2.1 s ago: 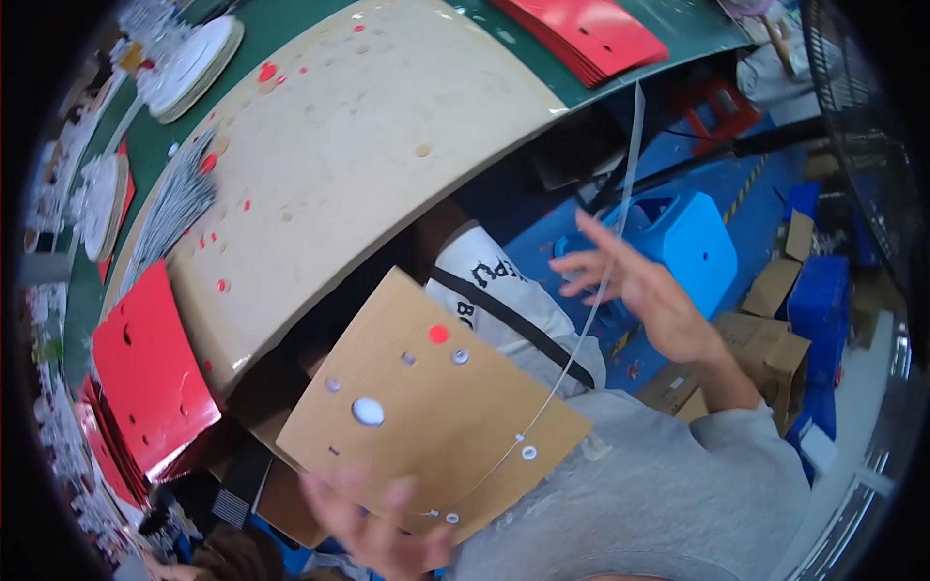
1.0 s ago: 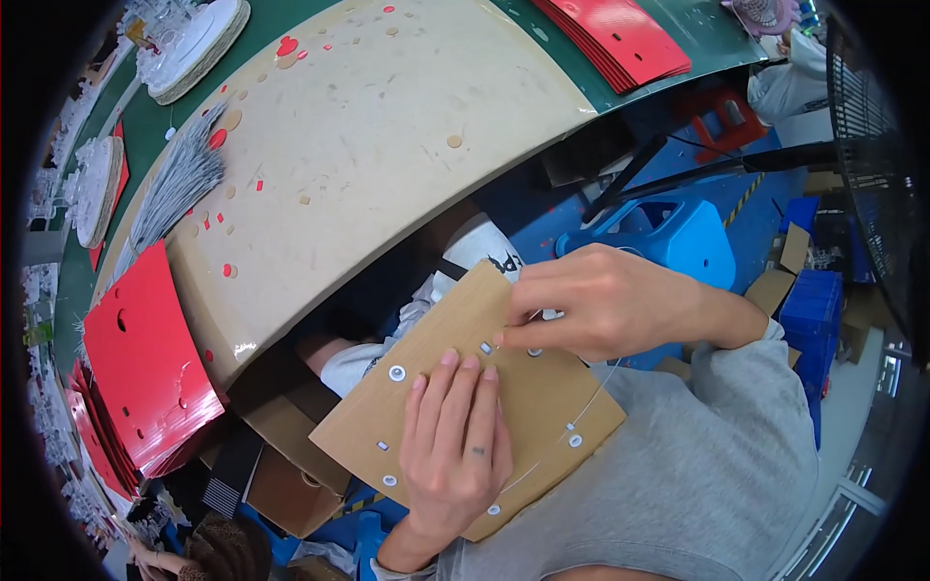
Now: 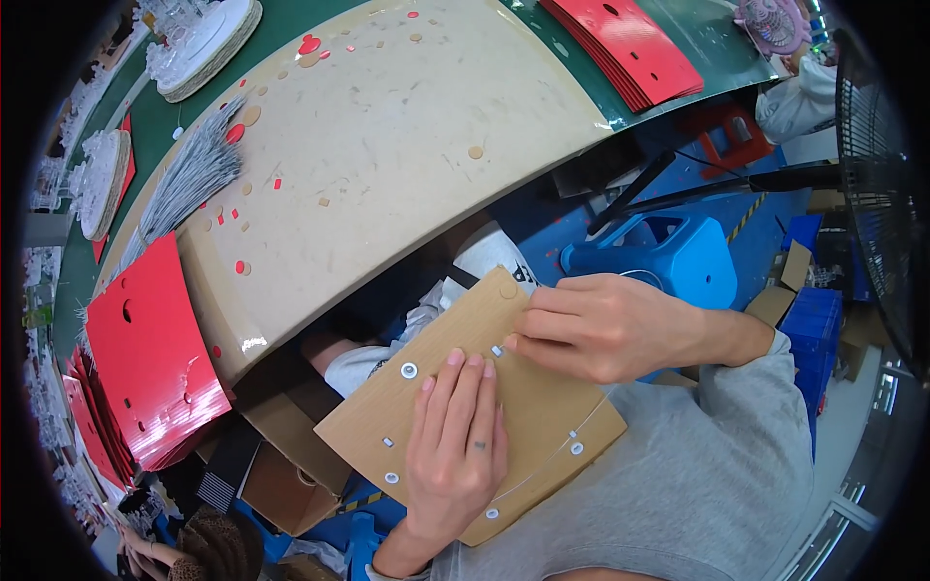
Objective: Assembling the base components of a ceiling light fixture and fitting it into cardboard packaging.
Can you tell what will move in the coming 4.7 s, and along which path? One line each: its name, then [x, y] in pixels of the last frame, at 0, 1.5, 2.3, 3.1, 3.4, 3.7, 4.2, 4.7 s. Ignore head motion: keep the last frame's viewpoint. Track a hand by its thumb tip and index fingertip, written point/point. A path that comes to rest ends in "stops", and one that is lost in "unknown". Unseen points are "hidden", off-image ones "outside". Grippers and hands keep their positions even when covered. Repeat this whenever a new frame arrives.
silver wire tie: [589, 415] [588, 413] [589, 412] [598, 401] [541, 306] [529, 290] [506, 315] [568, 309]
left hand: [484, 411]/[488, 368] [464, 419]/[488, 364] [480, 416]/[503, 380] [473, 378]/[451, 354] [480, 367]/[472, 361] [450, 387]/[436, 387] [398, 426]/[388, 440] [395, 426]/[370, 407]
right hand: [555, 351]/[524, 330] [558, 348]/[519, 329] [560, 347]/[529, 334] [539, 347]/[525, 335] [535, 375]/[521, 367] [531, 378]/[522, 364] [526, 380]/[514, 372] [463, 402]/[440, 403]

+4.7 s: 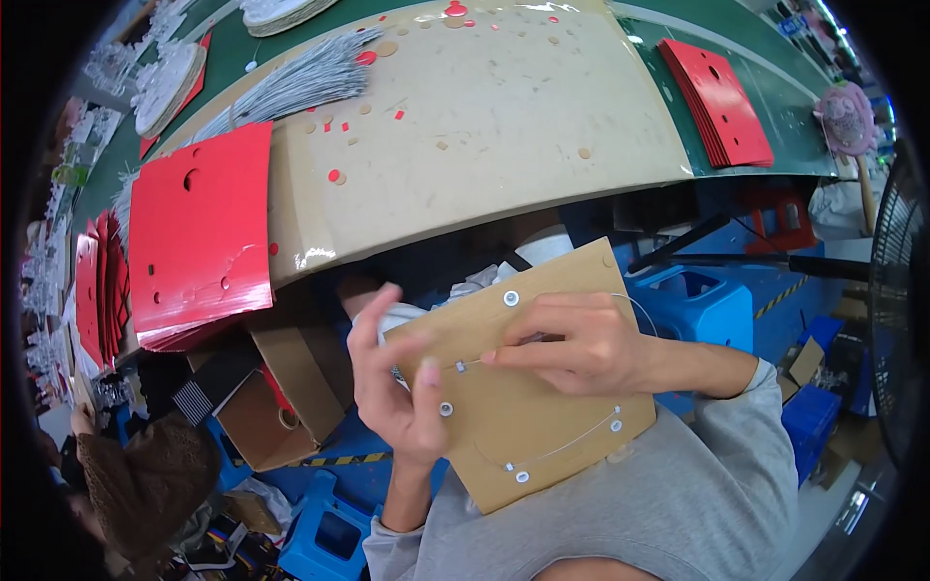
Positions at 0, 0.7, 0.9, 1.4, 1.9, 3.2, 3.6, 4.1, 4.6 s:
red and brown cardboard sheet with holes: [526, 381] [522, 388] [524, 385] [527, 386] [527, 386] [529, 366] [543, 357] [539, 348] [543, 356]
silver wire tie: [634, 302] [566, 446] [568, 444] [569, 444] [571, 446] [573, 304] [560, 302] [551, 295] [594, 295]
left hand: [446, 365]/[432, 339] [459, 380]/[399, 294] [463, 375]/[409, 294] [465, 372]/[419, 292] [465, 374]/[419, 295] [449, 364]/[439, 321] [446, 360]/[443, 348] [411, 340]/[415, 337] [436, 342]/[439, 330]
right hand: [516, 363]/[498, 355] [535, 381]/[489, 361] [547, 379]/[498, 357] [550, 375]/[498, 352] [553, 374]/[503, 352] [523, 375]/[498, 353] [584, 325]/[590, 283] [588, 352]/[597, 304] [607, 344]/[612, 320]

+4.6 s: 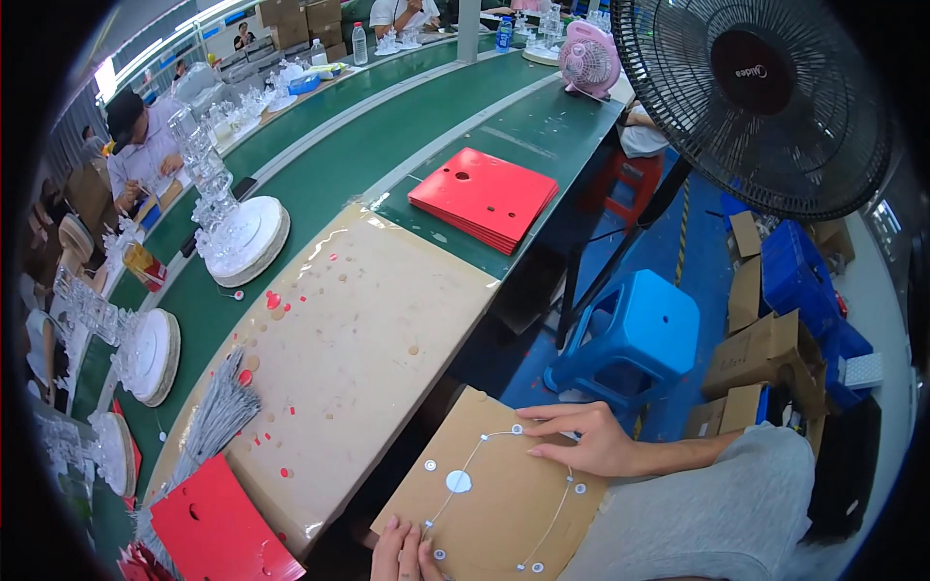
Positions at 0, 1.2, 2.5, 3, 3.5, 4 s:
red and brown cardboard sheet with holes: [491, 497] [489, 495] [494, 495] [518, 509] [486, 531] [494, 536]
silver wire tie: [491, 434] [470, 441] [510, 446] [570, 521] [552, 544] [559, 549]
left hand: [415, 537]/[410, 530] [403, 544]/[408, 530] [395, 559]/[419, 562] outside [439, 561]/[403, 544] [433, 550]/[422, 539]
right hand: [533, 451]/[524, 434] [517, 468]/[493, 445] [572, 466]/[551, 446] [480, 546]/[409, 537] [455, 478]/[419, 432] [444, 496]/[413, 501]

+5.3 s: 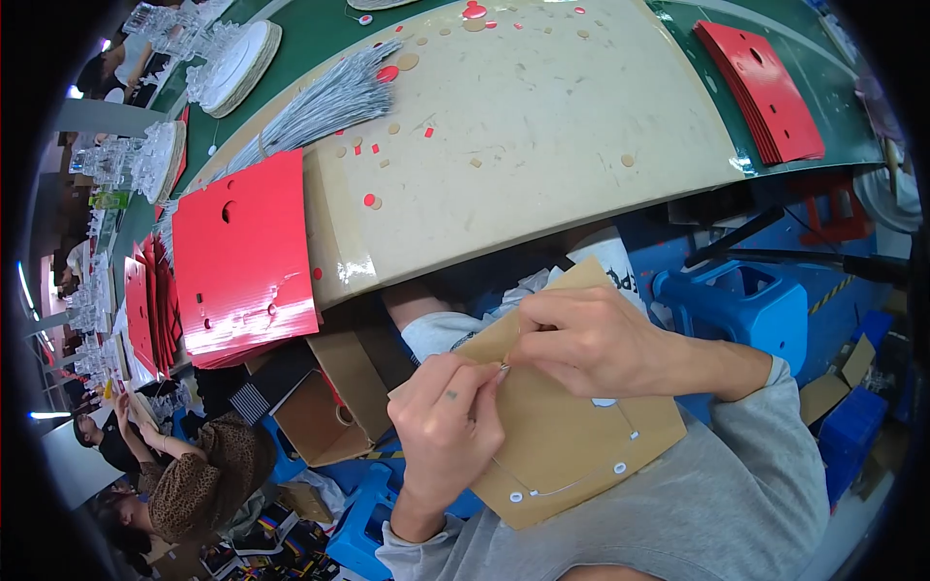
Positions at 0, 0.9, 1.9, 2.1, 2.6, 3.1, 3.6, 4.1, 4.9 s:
red and brown cardboard sheet with holes: [549, 414] [554, 419] [565, 419] [560, 413] [563, 414] [565, 408] [562, 409] [567, 407] [572, 395]
silver wire tie: [581, 479] [572, 490] [584, 487] [585, 483] [588, 482] [603, 475] [603, 476] [604, 474] [610, 466]
left hand: [488, 376]/[488, 374] [490, 384]/[489, 384] [503, 396]/[505, 382] [514, 390]/[512, 380] [528, 382]/[523, 371] [513, 373]/[511, 360] [513, 372]/[538, 336] [511, 375]/[549, 321] [530, 374]/[548, 325]
right hand: [531, 362]/[530, 353] [519, 368]/[524, 360] [526, 368]/[532, 360] [527, 364]/[533, 356] [532, 357]/[538, 346] [545, 370]/[559, 344] [555, 354]/[559, 342] [558, 345]/[557, 338] [566, 339]/[575, 328]

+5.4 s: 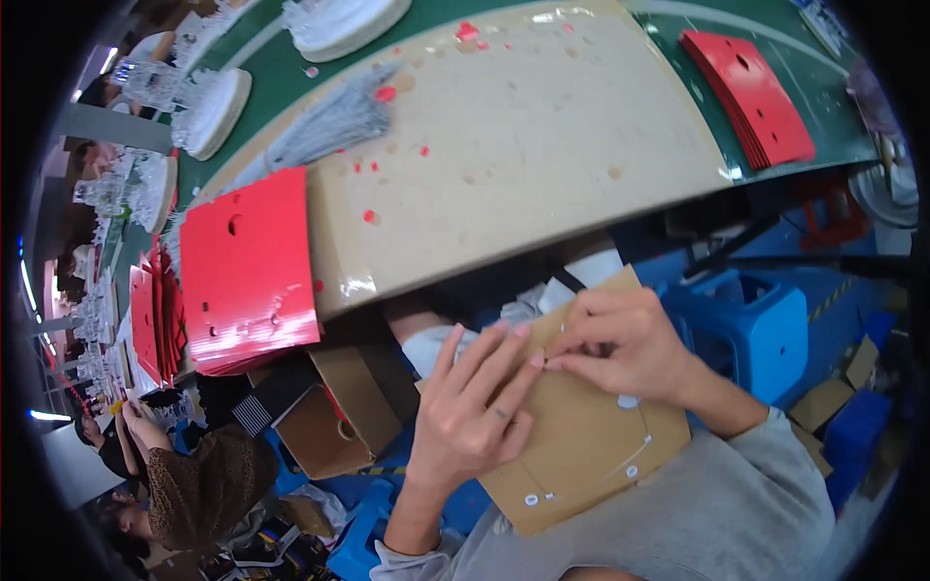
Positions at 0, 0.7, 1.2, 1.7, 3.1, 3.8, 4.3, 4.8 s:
red and brown cardboard sheet with holes: [567, 407] [564, 415] [563, 411] [576, 389] outside [462, 0] stops
clear crystal light fixture with round white base: [343, 20] [343, 20] [343, 20] [343, 20] [343, 20] [343, 20] [314, 7] hidden
left hand: [512, 400]/[538, 360] [522, 412]/[533, 376] [516, 411]/[535, 377] [525, 389]/[539, 356] [444, 218]/[446, 204] [460, 236]/[459, 209] [474, 222]/[467, 208] [228, 284]/[283, 168]
right hand: [559, 364]/[562, 352] [557, 366]/[537, 323] [564, 354]/[549, 320] [599, 341]/[587, 313] outside outside outside unknown

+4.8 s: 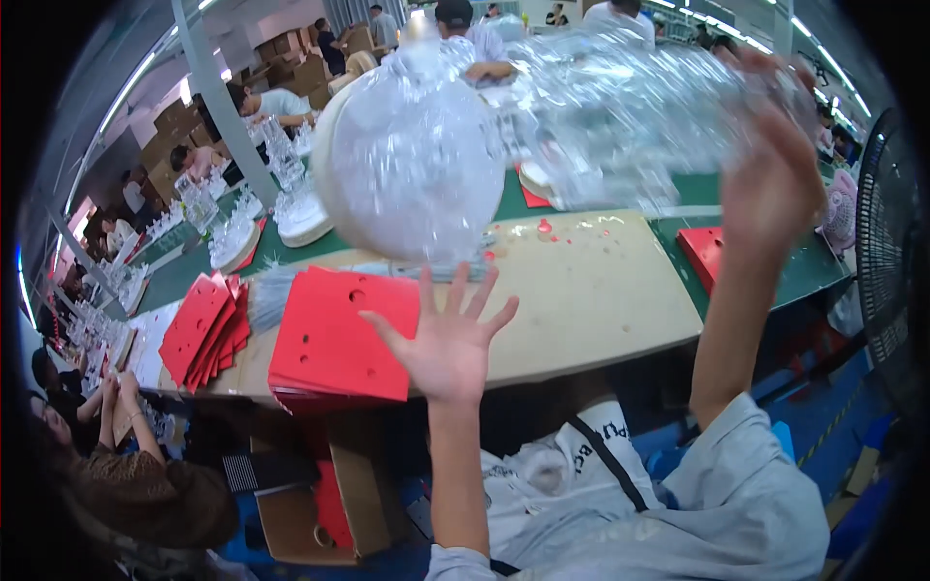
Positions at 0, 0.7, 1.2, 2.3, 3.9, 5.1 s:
clear crystal light fixture with round white base: [501, 138] [433, 523] [506, 484] [554, 452] [524, 458] [483, 503]
red and brown cardboard sheet with holes: [702, 250] [702, 250] [702, 250] [702, 250] [727, 261] [585, 409]
left hand: [374, 310]/[435, 261] [395, 564]/[391, 528] [470, 523]/[473, 496] [525, 529]/[521, 524] [518, 519]/[530, 537] [468, 533]/[531, 540]
right hand: [767, 125]/[764, 67] [560, 486]/[540, 456] [597, 446]/[592, 430] [572, 521]/[566, 493] [716, 295]/[731, 280] [658, 388]/[644, 368]

